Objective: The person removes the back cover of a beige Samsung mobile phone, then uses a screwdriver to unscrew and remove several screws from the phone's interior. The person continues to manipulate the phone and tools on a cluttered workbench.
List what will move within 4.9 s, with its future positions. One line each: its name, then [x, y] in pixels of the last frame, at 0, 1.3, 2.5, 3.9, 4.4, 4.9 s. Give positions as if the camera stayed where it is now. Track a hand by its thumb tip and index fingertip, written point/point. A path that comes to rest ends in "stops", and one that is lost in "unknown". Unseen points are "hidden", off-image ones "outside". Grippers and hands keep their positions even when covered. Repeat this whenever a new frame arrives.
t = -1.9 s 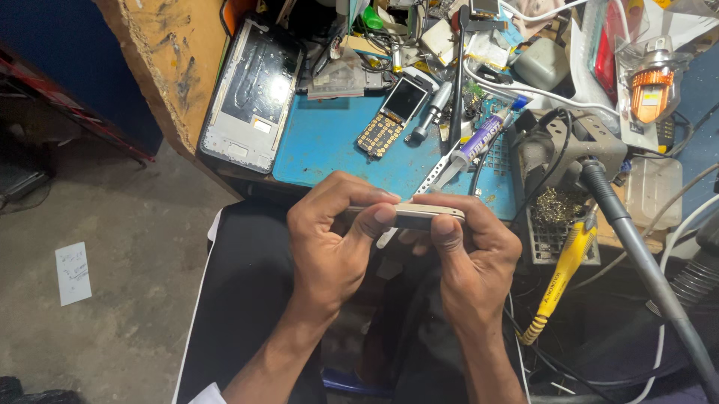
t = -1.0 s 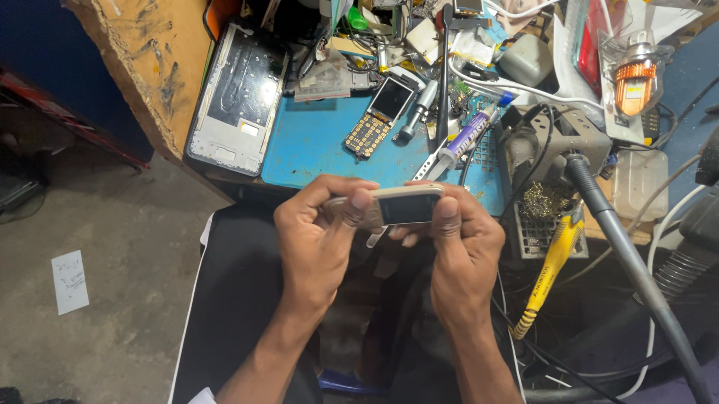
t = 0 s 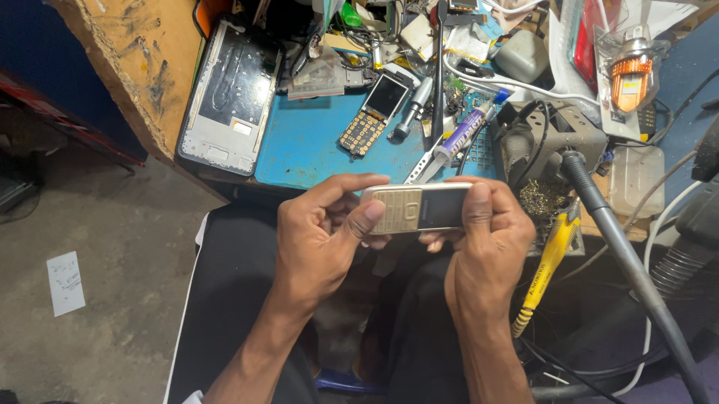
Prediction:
beige Samsung phone: [418, 208] [402, 199] [392, 219] [382, 218] [401, 203] [397, 206]
left hand: [382, 204]/[386, 178] [379, 208]/[369, 182] [394, 220]/[380, 209] [374, 208]/[368, 212] [359, 191]/[363, 179] [358, 190]/[359, 196]
right hand: [481, 187]/[451, 188] [438, 199]/[428, 182] [388, 214]/[402, 209] [387, 214]/[389, 212] [421, 209]/[434, 173] [413, 210]/[425, 179]

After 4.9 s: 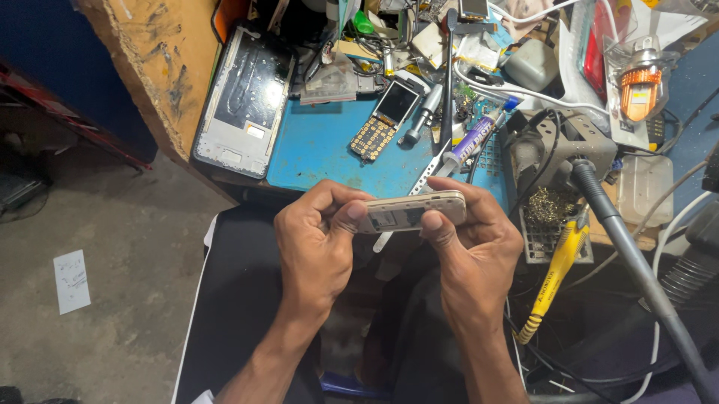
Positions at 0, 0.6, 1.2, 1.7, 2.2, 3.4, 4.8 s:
beige Samsung phone: [407, 211] [404, 205] [355, 186] [357, 188] [354, 194] [354, 196] [355, 199]
grey precision screwdriver: [424, 114] [424, 114] [424, 114] [427, 108] [444, 133] [450, 179] [451, 160]
left hand: [369, 195]/[368, 200] [366, 196]/[379, 188] [345, 182]/[349, 168] [348, 181]/[350, 172] [346, 181]/[348, 175] [377, 190]/[357, 170] [380, 194]/[364, 154]
right hand: [423, 214]/[434, 184] [425, 211]/[442, 167] [427, 162]/[428, 143] [401, 143]/[406, 125] [421, 133]/[446, 126] [501, 160]/[482, 152] [440, 163]/[480, 142]

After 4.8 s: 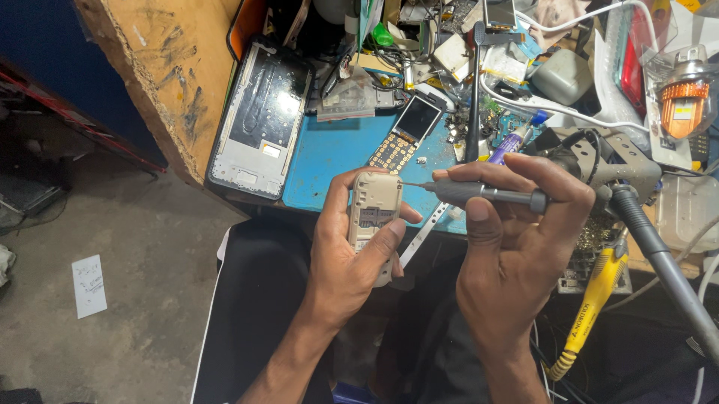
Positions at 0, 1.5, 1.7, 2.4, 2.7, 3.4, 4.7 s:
beige Samsung phone: [374, 224] [366, 224] [368, 225] [366, 228] [365, 229] [380, 189] [379, 187]
grey precision screwdriver: [483, 195] [454, 178] [456, 179] [450, 172] [445, 156] [516, 178] [482, 164]
left hand: [401, 221]/[384, 176] [350, 188]/[378, 173] [351, 190]/[380, 172] [352, 190]/[380, 174] [354, 190]/[378, 177] [398, 169]/[391, 152] [390, 206]/[383, 164]
right hand: [472, 200]/[516, 173] [461, 167]/[481, 134] [485, 159]/[472, 131] [476, 135]/[478, 106] [433, 143]/[445, 127] [544, 154]/[553, 140] [490, 145]/[501, 129]

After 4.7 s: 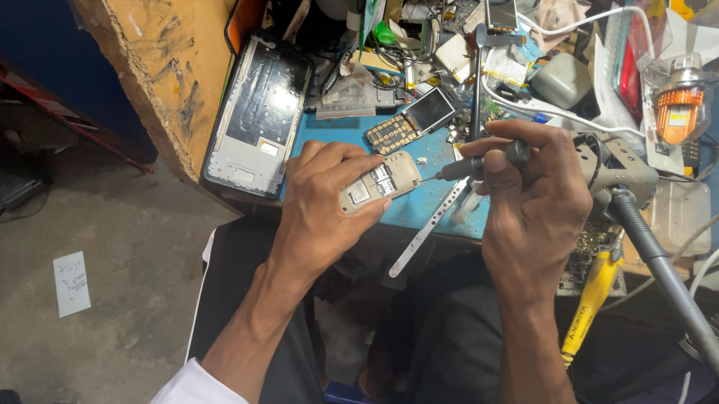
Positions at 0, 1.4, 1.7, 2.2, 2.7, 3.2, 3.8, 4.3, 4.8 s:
grey precision screwdriver: [477, 164] [457, 158] [457, 156] [464, 157] [455, 150] [469, 150] [455, 150] [471, 161] [468, 156]
left hand: [384, 205]/[378, 162] [403, 198]/[399, 153] [402, 198]/[400, 154] [402, 197]/[400, 156] [405, 197]/[400, 155] [417, 199]/[407, 158] [434, 184]/[430, 159] [412, 184]/[414, 159] [403, 195]/[397, 155]
right hand: [487, 145]/[497, 129] [468, 143]/[461, 112] [461, 151]/[476, 99] [441, 163]/[449, 139] [434, 173]/[438, 146] [422, 158]/[444, 142] [435, 164]/[449, 147] [428, 161]/[453, 151] [428, 153]/[446, 145]

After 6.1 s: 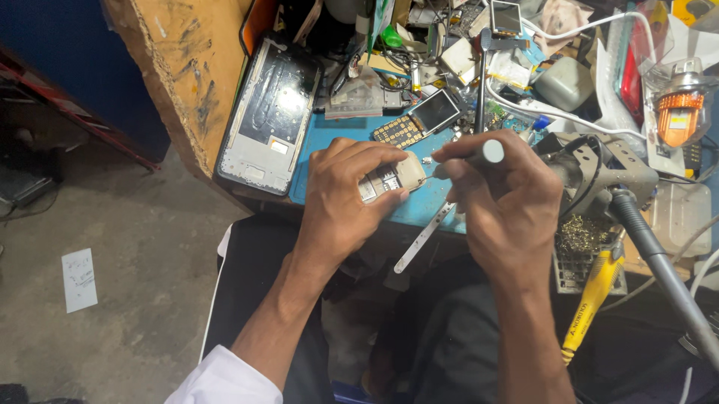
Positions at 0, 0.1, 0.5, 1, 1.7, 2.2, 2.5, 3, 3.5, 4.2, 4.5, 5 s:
grey precision screwdriver: [470, 160] [469, 160] [473, 159] [482, 167] [479, 164] [478, 165] [475, 167] [480, 170] [483, 168] [480, 168] [478, 168] [465, 163]
right hand: [446, 163]/[450, 152] [431, 154]/[461, 151] [435, 150]/[467, 147] [445, 160]/[470, 135] [442, 151]/[465, 134] [448, 176]/[479, 133] [431, 171]/[453, 138] [451, 171]/[467, 148] [457, 167]/[467, 157] [453, 166]/[464, 157] [450, 169]/[463, 158] [428, 163]/[452, 162]

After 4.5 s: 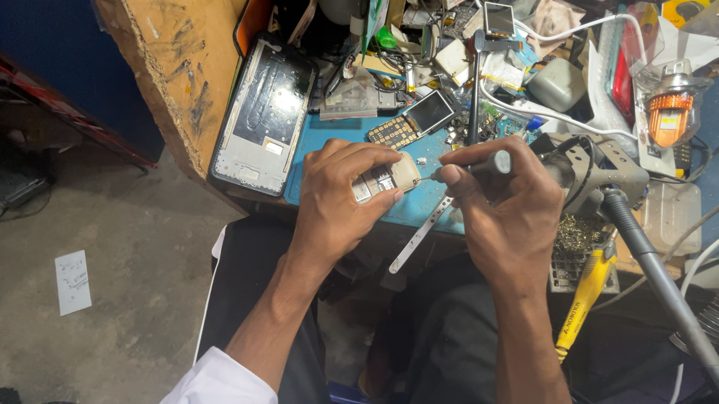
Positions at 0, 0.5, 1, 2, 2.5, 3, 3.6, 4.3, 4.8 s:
grey precision screwdriver: [473, 168] [460, 164] [463, 160] [468, 177] [461, 162] [460, 159] [466, 166] [469, 166] [463, 162]
left hand: [400, 198]/[397, 159] [401, 199]/[398, 159] [443, 183]/[431, 167] [403, 205]/[396, 151] stops
right hand: [445, 169]/[458, 158] [424, 164]/[447, 162] [439, 173]/[456, 138] [438, 183]/[444, 147] [438, 171]/[442, 151] [426, 156]/[445, 142] [438, 177]/[457, 140] [447, 152]/[464, 135] [434, 175]/[449, 138]

